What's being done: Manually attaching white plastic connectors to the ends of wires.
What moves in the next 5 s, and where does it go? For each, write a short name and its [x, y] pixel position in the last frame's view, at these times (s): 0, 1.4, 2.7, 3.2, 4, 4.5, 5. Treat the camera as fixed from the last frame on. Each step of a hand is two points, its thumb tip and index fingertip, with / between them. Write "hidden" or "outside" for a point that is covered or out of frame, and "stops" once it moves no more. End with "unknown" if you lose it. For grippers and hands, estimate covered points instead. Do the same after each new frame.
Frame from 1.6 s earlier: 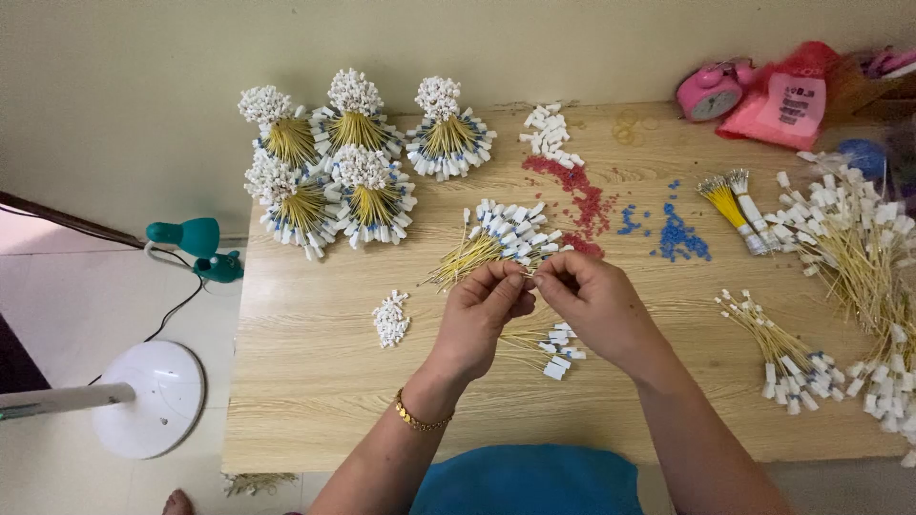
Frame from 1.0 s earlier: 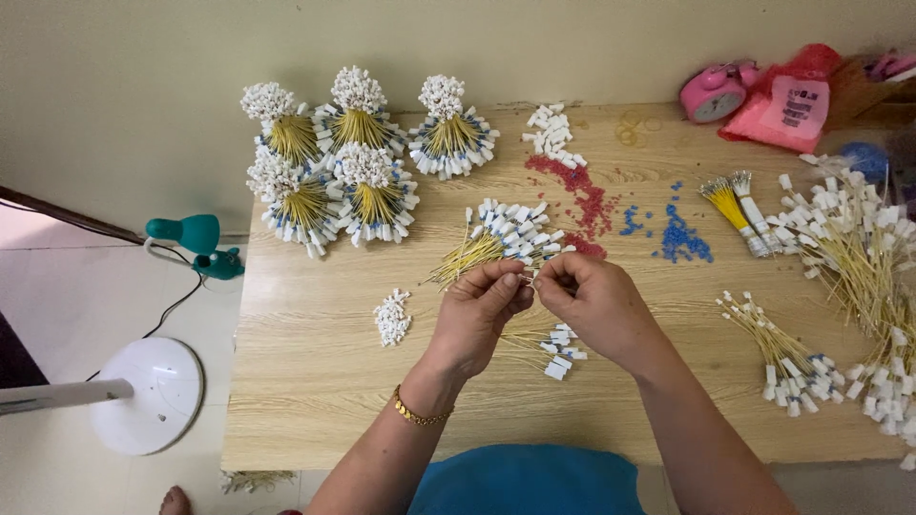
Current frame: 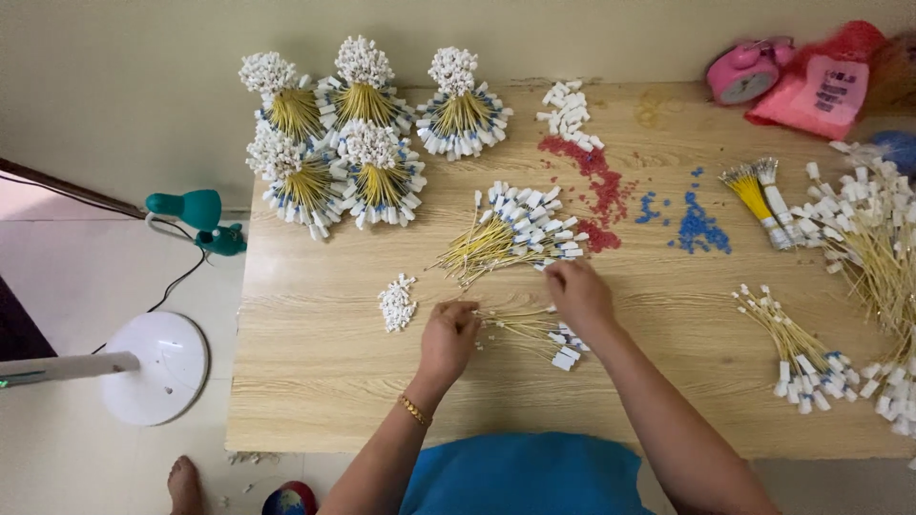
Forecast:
yellow wire with white end: [515, 262] [535, 265] [532, 272] [538, 301] [548, 281] [555, 290] [560, 288]
small white plastic connector: hidden hidden hidden hidden [498, 279] [523, 286] [526, 286]
left hand: [475, 319]/[474, 310] [521, 268]/[518, 262] [512, 277]/[518, 276] [408, 282]/[407, 276] [491, 285]/[495, 275] [516, 292]/[521, 278] [518, 292]/[524, 278]
right hand: [549, 278]/[550, 276] [540, 271]/[545, 262] [534, 277]/[537, 280] [534, 304]/[537, 307] [542, 287]/[541, 292] [546, 298]/[550, 299] [539, 298]/[549, 296]

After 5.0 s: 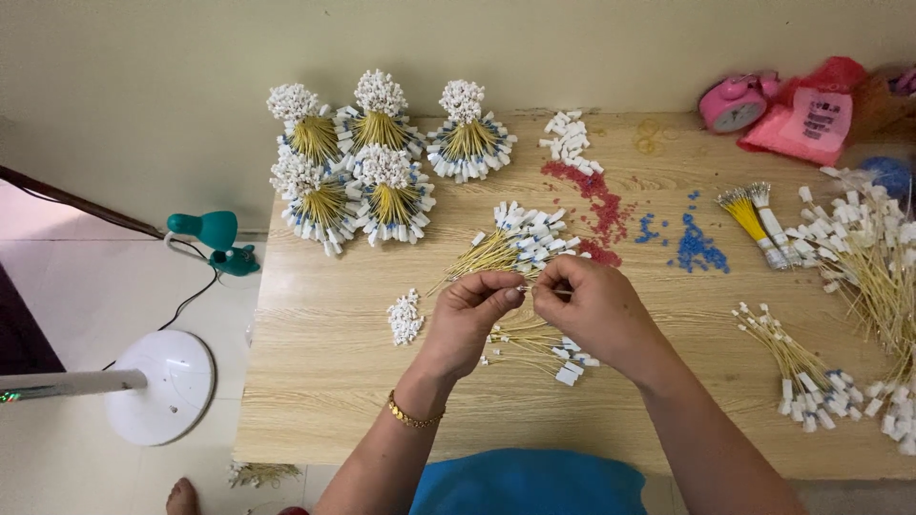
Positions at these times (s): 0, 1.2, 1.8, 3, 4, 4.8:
yellow wire with white end: [552, 290] [524, 324] hidden hidden hidden hidden
yellow wire with white end: [457, 262] [462, 245] [513, 227] [521, 278] [516, 278] [504, 296]
left hand: [514, 295]/[519, 282] [468, 241]/[465, 236] [509, 228]/[515, 229] [493, 273]/[510, 277] [501, 283]/[507, 283] [492, 292]/[495, 295]
right hand: [532, 298]/[542, 297] [519, 321]/[518, 313] [531, 238]/[527, 209] [531, 281]/[532, 275] [521, 284]/[521, 292] [509, 300]/[511, 302]

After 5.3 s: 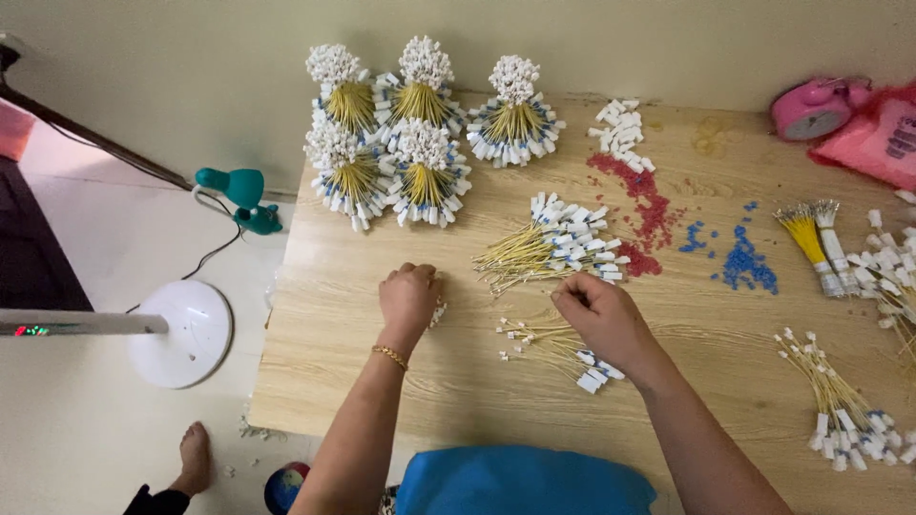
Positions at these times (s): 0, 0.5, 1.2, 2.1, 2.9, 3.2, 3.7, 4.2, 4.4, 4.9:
yellow wire with white end: [564, 296] [568, 300] [589, 288] [588, 289] [579, 289] [568, 292] [550, 324] hidden hidden hidden
yellow wire with white end: hidden hidden hidden hidden hidden hidden hidden [542, 255] [550, 255] [595, 275]
small white plastic connector: hidden hidden [562, 282] [564, 287] [563, 289] [553, 292] [520, 318] hidden hidden hidden
left hand: [436, 279]/[433, 272] [440, 278]/[432, 277] [550, 287]/[561, 273] [554, 289]/[562, 280] [555, 293]/[561, 282] [545, 293]/[551, 283] [516, 327]/[518, 323] [508, 310]/[509, 300] [527, 275]/[521, 251] [541, 280]/[540, 280]
right hand: [556, 299]/[559, 304] [559, 303]/[562, 308] [585, 292]/[587, 302] [583, 293]/[586, 303] [580, 294]/[583, 296] [565, 294]/[569, 302] [540, 320]/[545, 320] [570, 257]/[564, 247] [579, 259]/[579, 247] [661, 279]/[668, 262]

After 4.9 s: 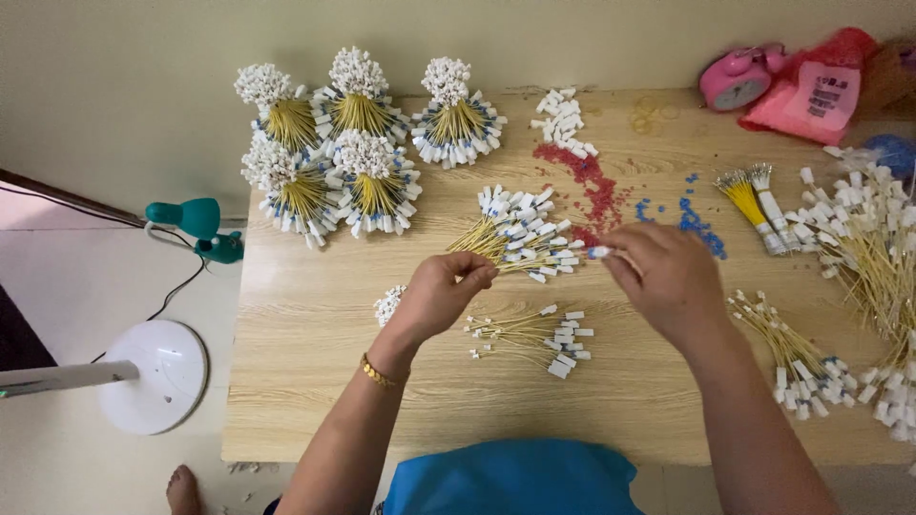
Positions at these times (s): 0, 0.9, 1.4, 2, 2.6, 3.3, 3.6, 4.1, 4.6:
yellow wire with white end: [544, 262] [508, 275] [512, 302] [519, 286] [537, 269] [537, 274] [535, 273] [535, 269] [527, 272]
left hand: [493, 273]/[494, 273] [489, 278]/[496, 275] [472, 301]/[473, 298] [407, 275]/[405, 277] [497, 270]/[505, 260] [497, 275]/[504, 263] stops
right hand: [605, 258]/[610, 241] [512, 280]/[515, 279] [506, 304]/[512, 303] [512, 287]/[512, 291] [528, 272]/[530, 275] [525, 281]/[532, 280] [523, 283]/[530, 284] [522, 278]/[531, 276] [518, 275]/[527, 275]

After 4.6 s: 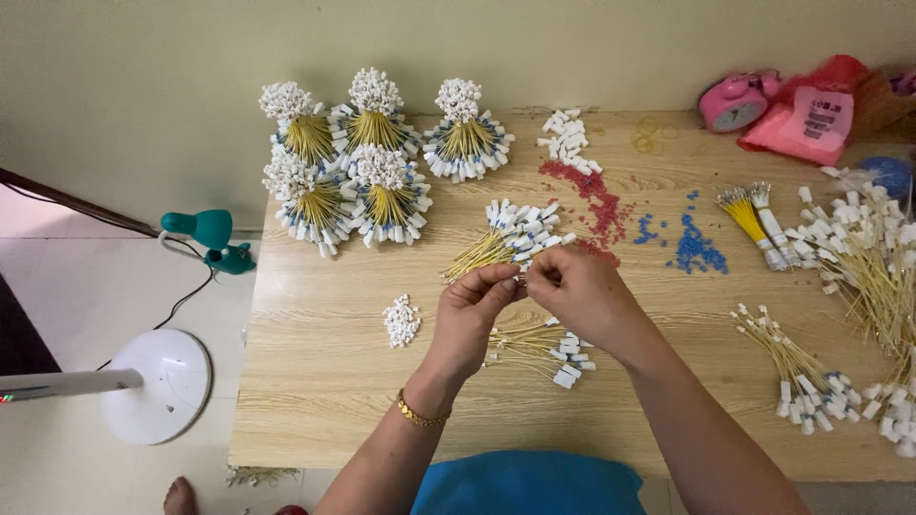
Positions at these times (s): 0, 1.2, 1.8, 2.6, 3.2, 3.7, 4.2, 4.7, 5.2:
yellow wire with white end: hidden [504, 261] [512, 241] [525, 271] [521, 275] [519, 274] [522, 279] [529, 313] [532, 302]
left hand: [508, 284]/[515, 273] [491, 329]/[494, 322] [501, 243]/[493, 220] [513, 272]/[522, 273] [501, 278]/[511, 270] [498, 270]/[511, 267] [503, 277]/[508, 279] [416, 303]/[412, 300] [412, 294]/[407, 295]
right hand: [529, 281]/[537, 281] [525, 251]/[534, 259] [533, 239]/[536, 229] [539, 279]/[544, 258] [527, 280]/[527, 276] [521, 284]/[527, 276] [527, 280]/[532, 280] [522, 318]/[526, 321] [523, 307]/[529, 314]

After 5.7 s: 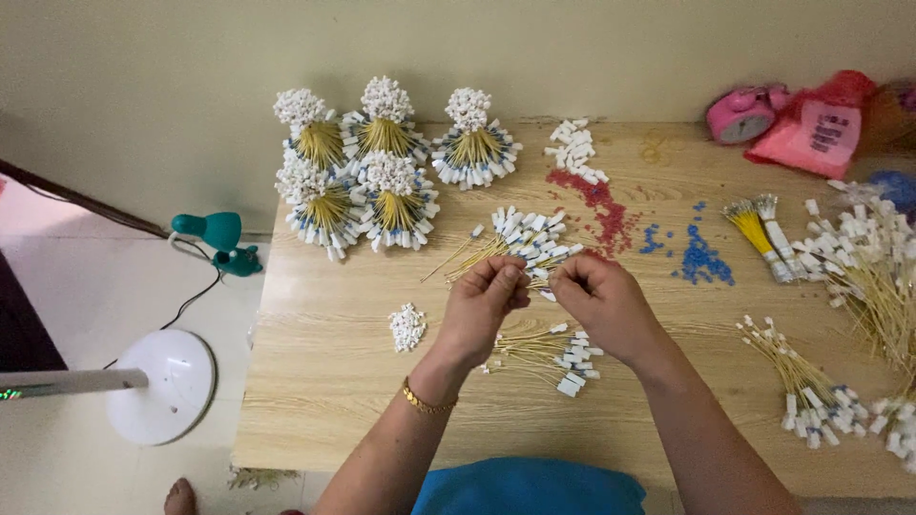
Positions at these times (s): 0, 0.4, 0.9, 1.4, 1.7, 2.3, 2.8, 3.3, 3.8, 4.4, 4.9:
yellow wire with white end: [558, 279] [568, 285] [564, 287] [547, 322] hidden hidden hidden hidden hidden hidden hidden
yellow wire with white end: [452, 253] [452, 253] [452, 253] [452, 253] [459, 248] [520, 238] [562, 272] [556, 284] [549, 279] [535, 286] [550, 309]
small white plastic connector: [522, 269] [540, 278] [542, 279] [519, 316] hidden hidden hidden hidden hidden hidden hidden
left hand: [512, 270]/[525, 267] [527, 277]/[538, 270] [531, 283]/[535, 272] [486, 282]/[488, 276] [460, 253]/[452, 247] [506, 251]/[502, 249] [546, 282]/[551, 285] [539, 283]/[543, 292] [526, 279]/[536, 277] [524, 292]/[524, 295] [405, 301]/[398, 297]
right hand: [554, 282]/[555, 291] [561, 288]/[566, 297] [555, 292]/[564, 290] [529, 316]/[537, 319] [522, 333]/[523, 328] [545, 240]/[548, 220] [575, 273]/[571, 257] [564, 284]/[567, 269] [557, 283]/[557, 284] [543, 295]/[544, 293] [545, 316]/[546, 316]

